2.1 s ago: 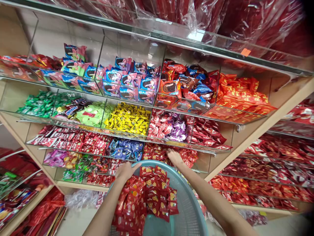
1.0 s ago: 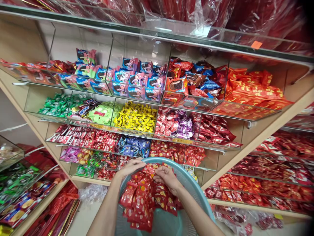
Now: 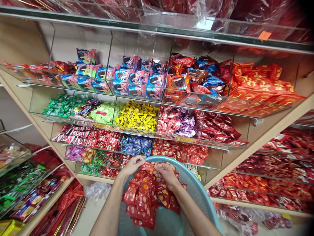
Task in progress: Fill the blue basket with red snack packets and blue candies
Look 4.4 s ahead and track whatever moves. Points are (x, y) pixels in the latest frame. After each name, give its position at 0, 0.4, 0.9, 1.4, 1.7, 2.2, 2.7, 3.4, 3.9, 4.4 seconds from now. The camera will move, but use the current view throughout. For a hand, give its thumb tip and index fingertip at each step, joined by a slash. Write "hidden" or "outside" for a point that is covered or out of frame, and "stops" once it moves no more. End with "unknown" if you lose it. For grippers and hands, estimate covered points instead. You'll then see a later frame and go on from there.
blue plastic basket: (167, 203) (166, 202) (167, 200) (167, 197) (167, 199) (167, 200) (167, 204) (168, 206) stops
red snack packet: (149, 168) (156, 168) (182, 160) (203, 154) hidden hidden hidden hidden hidden hidden
red snack packet: hidden hidden hidden hidden hidden (170, 151) (184, 159) (183, 180) (183, 184) (184, 185)

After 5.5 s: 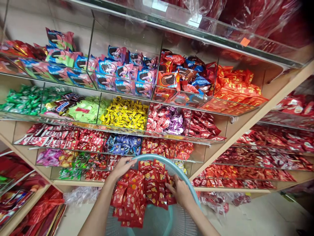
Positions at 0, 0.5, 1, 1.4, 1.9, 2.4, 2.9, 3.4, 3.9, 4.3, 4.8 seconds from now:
blue plastic basket: (154, 203) (156, 201) (155, 194) (155, 189) (155, 190) (156, 193) (157, 193) (157, 191) (157, 192) (157, 195) (157, 197)
red snack packet: hidden hidden hidden hidden hidden hidden (161, 149) (159, 149) (165, 152) (170, 164) (174, 173)
right hand: (169, 183)/(172, 180) (171, 186)/(171, 176) (176, 181)/(178, 171) (176, 180)/(176, 171) (174, 161)/(170, 157) (166, 156)/(164, 156) (164, 150)/(162, 152) (161, 149)/(161, 151) (169, 149)/(168, 153) (174, 165)/(172, 163) (180, 180)/(176, 182)

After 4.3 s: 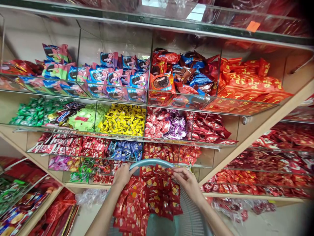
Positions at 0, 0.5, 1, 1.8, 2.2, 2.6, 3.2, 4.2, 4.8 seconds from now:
blue plastic basket: (159, 205) (159, 207) (159, 206) (158, 201) (159, 201) (159, 204) (158, 211) stops
red snack packet: (171, 173) (175, 182) (174, 182) hidden hidden hidden hidden hidden hidden
red snack packet: hidden hidden hidden (161, 154) (164, 155) (169, 162) (170, 178) (171, 180) (167, 183)
right hand: (175, 174)/(174, 172) (182, 192)/(178, 193) (181, 192)/(176, 193) (160, 157)/(162, 159) (167, 153)/(167, 155) (174, 163)/(175, 165) (177, 175)/(178, 179) (175, 177)/(173, 177) (170, 182)/(167, 180)

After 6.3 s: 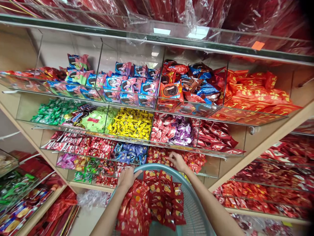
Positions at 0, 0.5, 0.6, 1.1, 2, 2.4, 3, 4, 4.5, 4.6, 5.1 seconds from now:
blue plastic basket: (161, 208) (163, 216) (163, 217) (162, 217) (161, 217) (161, 220) (161, 222) stops
red snack packet: (166, 159) (165, 171) (165, 173) (180, 172) (158, 184) hidden hidden hidden hidden hidden hidden
right hand: (169, 158)/(169, 160) (174, 178)/(169, 176) (175, 180)/(169, 178) (182, 178)/(180, 177) (160, 179)/(160, 177) (167, 195)/(168, 184) (166, 214)/(165, 201) (163, 225)/(162, 215) (164, 211)/(165, 209) (166, 211)/(166, 210) (169, 205)/(166, 204)

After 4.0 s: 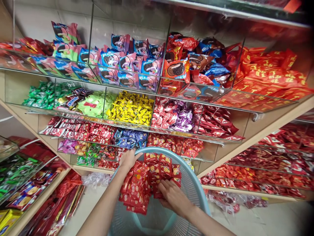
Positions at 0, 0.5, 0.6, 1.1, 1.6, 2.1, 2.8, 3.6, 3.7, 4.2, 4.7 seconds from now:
blue plastic basket: (159, 198) (159, 199) (159, 200) (159, 199) (159, 197) (159, 192) (159, 190) (158, 189) stops
right hand: (161, 200)/(160, 192) (162, 189)/(163, 187) (164, 189)/(164, 188) (167, 184)/(164, 183) (161, 185)/(164, 180) (159, 139)/(158, 137) (154, 139)/(156, 141) (155, 141)/(156, 143) (155, 141)/(156, 144) (157, 142)/(157, 144) (153, 139)/(153, 142)

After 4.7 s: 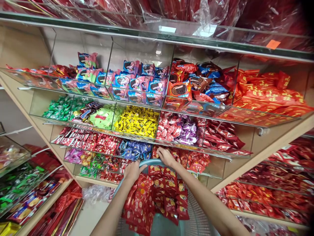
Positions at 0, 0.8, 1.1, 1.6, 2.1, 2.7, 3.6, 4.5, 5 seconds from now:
blue plastic basket: (164, 205) (166, 215) (165, 217) (165, 219) (164, 220) (165, 221) stops
red snack packet: (157, 153) (177, 168) (180, 186) (171, 192) hidden hidden hidden hidden hidden
right hand: (158, 151)/(158, 154) (181, 165)/(179, 166) (180, 177)/(178, 176) (168, 203)/(167, 178) (158, 233)/(148, 206) (167, 212)/(167, 202) (159, 202)/(159, 201) (172, 201)/(171, 200) (175, 202)/(171, 201)

